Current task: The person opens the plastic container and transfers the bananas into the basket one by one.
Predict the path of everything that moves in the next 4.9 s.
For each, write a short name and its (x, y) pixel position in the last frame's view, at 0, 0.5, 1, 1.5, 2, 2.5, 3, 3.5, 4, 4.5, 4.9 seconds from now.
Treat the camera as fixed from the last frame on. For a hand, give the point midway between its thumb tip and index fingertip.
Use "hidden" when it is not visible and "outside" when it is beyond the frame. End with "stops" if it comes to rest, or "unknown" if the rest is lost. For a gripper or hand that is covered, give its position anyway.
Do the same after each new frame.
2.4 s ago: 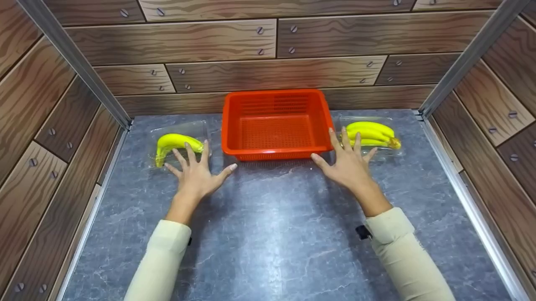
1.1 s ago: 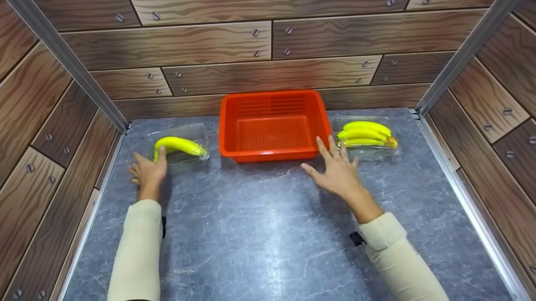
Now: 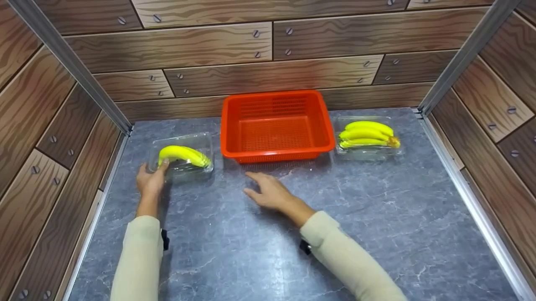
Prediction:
clear plastic clamshell container: (183, 156) (185, 160) (188, 163) (189, 166) (190, 174) (196, 185) (210, 192) (232, 196) (253, 197) (259, 197) (260, 196)
yellow banana bunch: (183, 153) (185, 159) (188, 161) (189, 163) (191, 172) (196, 182) (209, 188) (230, 190) (252, 193) (258, 191) (259, 190)
left hand: (166, 165) (172, 172) (174, 175) (174, 178) (179, 185) (184, 196) (199, 202) (221, 205) (243, 208) (249, 209) (247, 207)
right hand: (254, 184) (229, 169) (222, 166) (223, 168) (227, 176) (232, 188) (246, 196) (269, 201) (292, 202) (298, 200) (299, 198)

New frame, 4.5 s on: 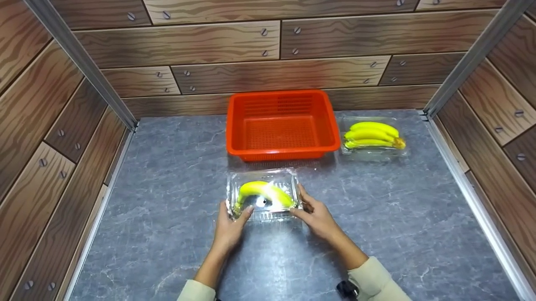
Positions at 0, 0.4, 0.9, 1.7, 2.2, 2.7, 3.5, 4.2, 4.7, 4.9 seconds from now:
right hand: (302, 198) (303, 197) (304, 195) (280, 193) (263, 198) stops

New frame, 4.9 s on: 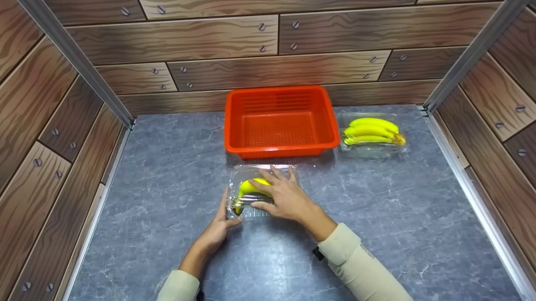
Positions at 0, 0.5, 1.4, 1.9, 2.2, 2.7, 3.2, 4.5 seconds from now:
right hand: (259, 196) (262, 197) (283, 195) (283, 193) (282, 192) (283, 191) (283, 190) (292, 176)

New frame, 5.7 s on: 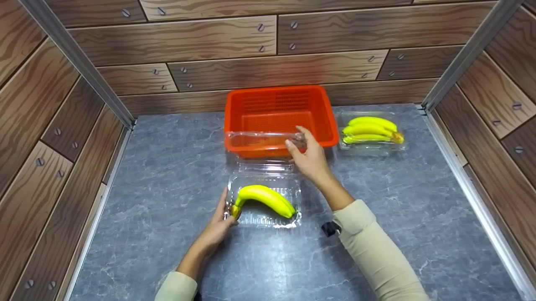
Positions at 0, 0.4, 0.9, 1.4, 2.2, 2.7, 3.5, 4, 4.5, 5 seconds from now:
yellow banana bunch: (265, 195) (265, 195) (265, 195) (265, 195) (262, 192) (262, 192) (278, 166) (304, 142) (322, 120) (314, 103)
right hand: (298, 139) (304, 140) (305, 159) (275, 192) (271, 201) (272, 200) (292, 176) (318, 156) (334, 135) (324, 116)

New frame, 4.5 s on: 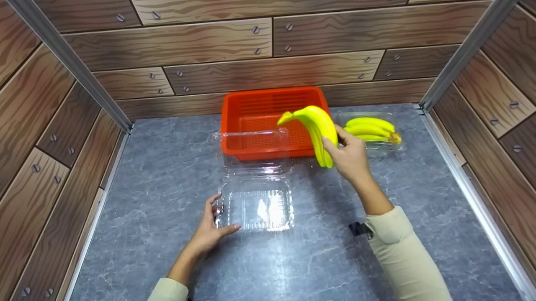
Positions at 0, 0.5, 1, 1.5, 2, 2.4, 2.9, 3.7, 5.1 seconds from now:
yellow banana bunch: (317, 123) (310, 106) (302, 107) (301, 115) (298, 118) (295, 119) (297, 117) (301, 119) (301, 119)
right hand: (331, 136) (321, 118) (320, 112) (316, 124) (312, 130) (307, 134) (307, 132) (313, 140) (290, 187)

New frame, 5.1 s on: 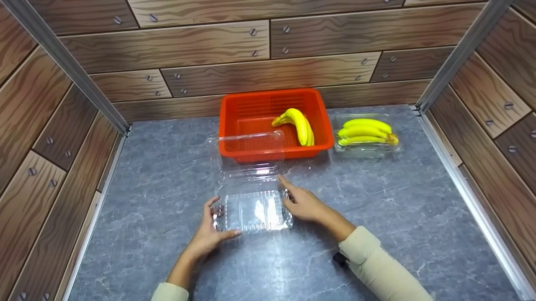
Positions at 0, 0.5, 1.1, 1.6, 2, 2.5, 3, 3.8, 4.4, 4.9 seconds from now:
clear plastic clamshell container: (253, 206) (243, 206) (220, 206) (202, 205) (193, 202) (192, 198) (193, 195) (197, 180) (197, 170) (196, 168)
left hand: (239, 216) (230, 218) (206, 217) (188, 215) (178, 215) (174, 209) (174, 207) (184, 195) (185, 185) (183, 183)
right hand: (288, 189) (279, 189) (258, 190) (240, 188) (230, 185) (226, 182) (231, 192) (234, 181) (235, 175) (235, 175)

